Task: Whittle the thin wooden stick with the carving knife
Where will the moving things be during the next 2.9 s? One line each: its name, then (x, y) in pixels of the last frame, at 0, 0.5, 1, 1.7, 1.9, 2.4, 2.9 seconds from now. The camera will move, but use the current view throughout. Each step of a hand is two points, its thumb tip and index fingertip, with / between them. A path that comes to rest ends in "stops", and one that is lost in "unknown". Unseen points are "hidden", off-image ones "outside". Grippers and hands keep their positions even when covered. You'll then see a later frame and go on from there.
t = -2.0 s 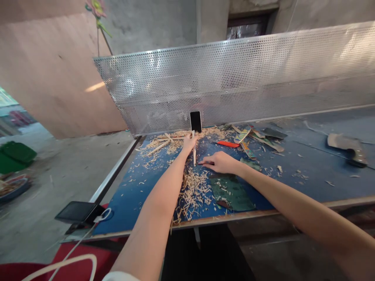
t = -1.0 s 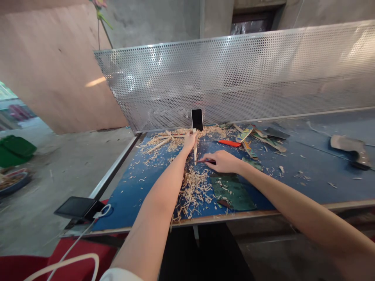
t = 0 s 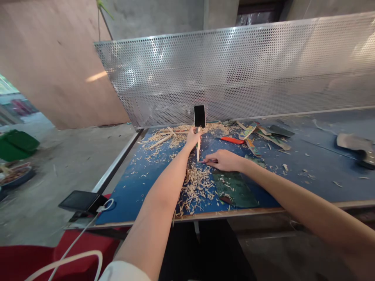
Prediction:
small carving knife: (208, 161) (208, 160) (207, 162) (207, 158) (206, 162) (207, 152) (207, 152)
right hand: (208, 164)/(205, 165) (208, 162)/(205, 162) (208, 164)/(204, 165) (207, 162)/(204, 163) (207, 164)/(205, 165) (206, 154)/(204, 152) (205, 156)/(204, 157)

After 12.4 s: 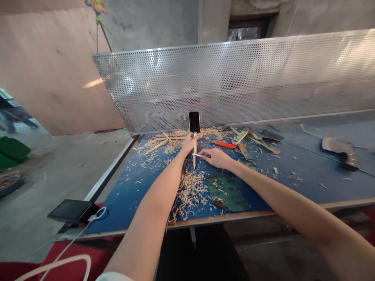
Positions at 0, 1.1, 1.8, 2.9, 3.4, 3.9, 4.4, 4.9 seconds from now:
small carving knife: (201, 155) (202, 159) (203, 157) (200, 170) (201, 164) (202, 167) stops
right hand: (200, 157)/(198, 157) (201, 161)/(199, 162) (203, 160)/(200, 159) (200, 169)/(198, 171) (201, 166)/(198, 165) (201, 168)/(198, 169) stops

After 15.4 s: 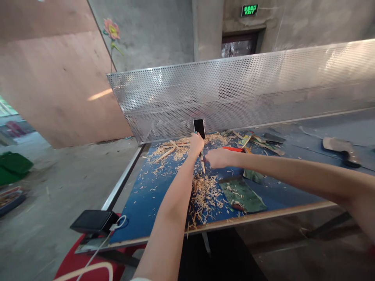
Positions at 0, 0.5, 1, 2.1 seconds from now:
thin wooden stick: (202, 158) (199, 142) (202, 143) (207, 145)
small carving knife: hidden (213, 139) (221, 134) (216, 140)
left hand: (198, 134)/(198, 135) (180, 121)/(185, 123) (181, 143)/(185, 138) (207, 151)/(204, 152)

